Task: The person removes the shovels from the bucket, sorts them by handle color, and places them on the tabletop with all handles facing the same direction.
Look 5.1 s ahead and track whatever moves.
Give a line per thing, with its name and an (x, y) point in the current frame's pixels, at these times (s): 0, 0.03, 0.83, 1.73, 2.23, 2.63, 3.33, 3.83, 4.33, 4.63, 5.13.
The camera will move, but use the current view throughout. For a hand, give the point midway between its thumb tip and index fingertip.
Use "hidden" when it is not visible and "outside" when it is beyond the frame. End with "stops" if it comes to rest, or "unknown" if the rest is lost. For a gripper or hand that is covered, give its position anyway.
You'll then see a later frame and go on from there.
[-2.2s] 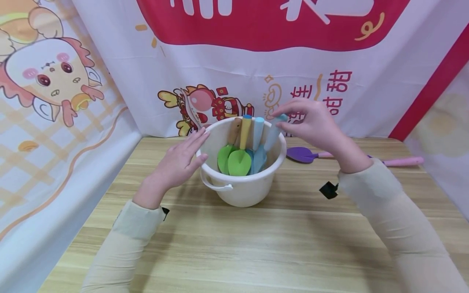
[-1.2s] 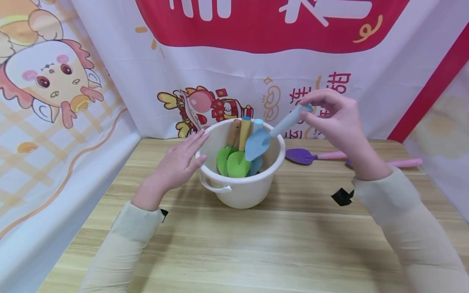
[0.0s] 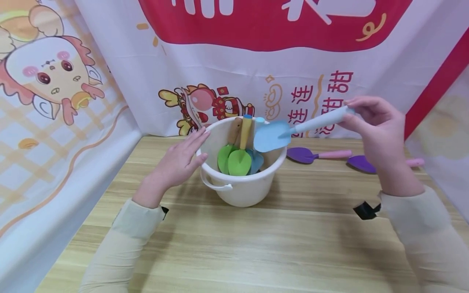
light blue shovel with rounded blade: (299, 128) (300, 128) (309, 127) (335, 127) (343, 130) (344, 134) (340, 152) (336, 162) (325, 168) (321, 170) (316, 174)
right hand: (341, 108) (342, 108) (359, 111) (385, 115) (390, 120) (389, 125) (379, 141) (370, 150) (357, 157) (351, 159) (343, 163)

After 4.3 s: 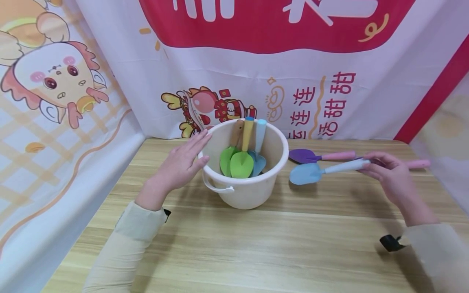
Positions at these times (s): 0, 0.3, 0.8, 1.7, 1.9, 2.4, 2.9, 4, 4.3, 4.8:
light blue shovel with rounded blade: (328, 170) (324, 171) (320, 176) (315, 180) (315, 182) (312, 184) (311, 185) (306, 184) stops
right hand: (360, 159) (354, 161) (346, 165) (342, 173) (340, 176) (338, 183) (337, 186) (336, 177) (331, 172) (328, 155)

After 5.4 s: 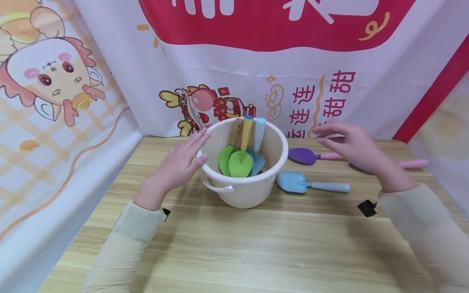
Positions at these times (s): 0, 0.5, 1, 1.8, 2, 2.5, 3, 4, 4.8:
light blue shovel with pointed blade: (257, 146) (257, 146) (257, 146) (257, 146) (257, 146) (258, 147) (257, 150) (258, 149) (269, 143)
right hand: (311, 138) (295, 126) (272, 124) (257, 122) (256, 122) (254, 124) (253, 129) (254, 130) (268, 118)

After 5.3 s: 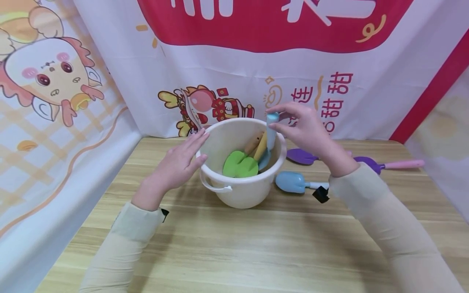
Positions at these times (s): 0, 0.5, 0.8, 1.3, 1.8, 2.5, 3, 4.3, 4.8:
light blue shovel with pointed blade: (270, 144) (274, 140) (278, 136) (285, 129) (298, 120) (311, 114) (326, 112) (353, 130) (363, 135)
right hand: (265, 119) (271, 114) (277, 109) (292, 98) (314, 87) (348, 80) (368, 76) (398, 105) (406, 116)

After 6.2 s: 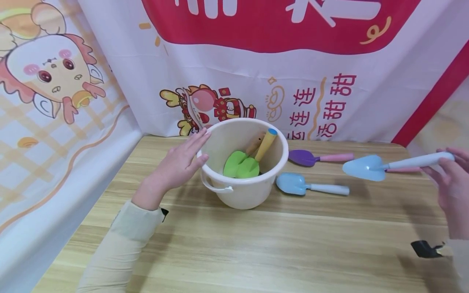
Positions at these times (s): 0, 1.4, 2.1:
light blue shovel with pointed blade: (395, 165) (409, 189) (402, 194)
right hand: (437, 151) (447, 180) (439, 183)

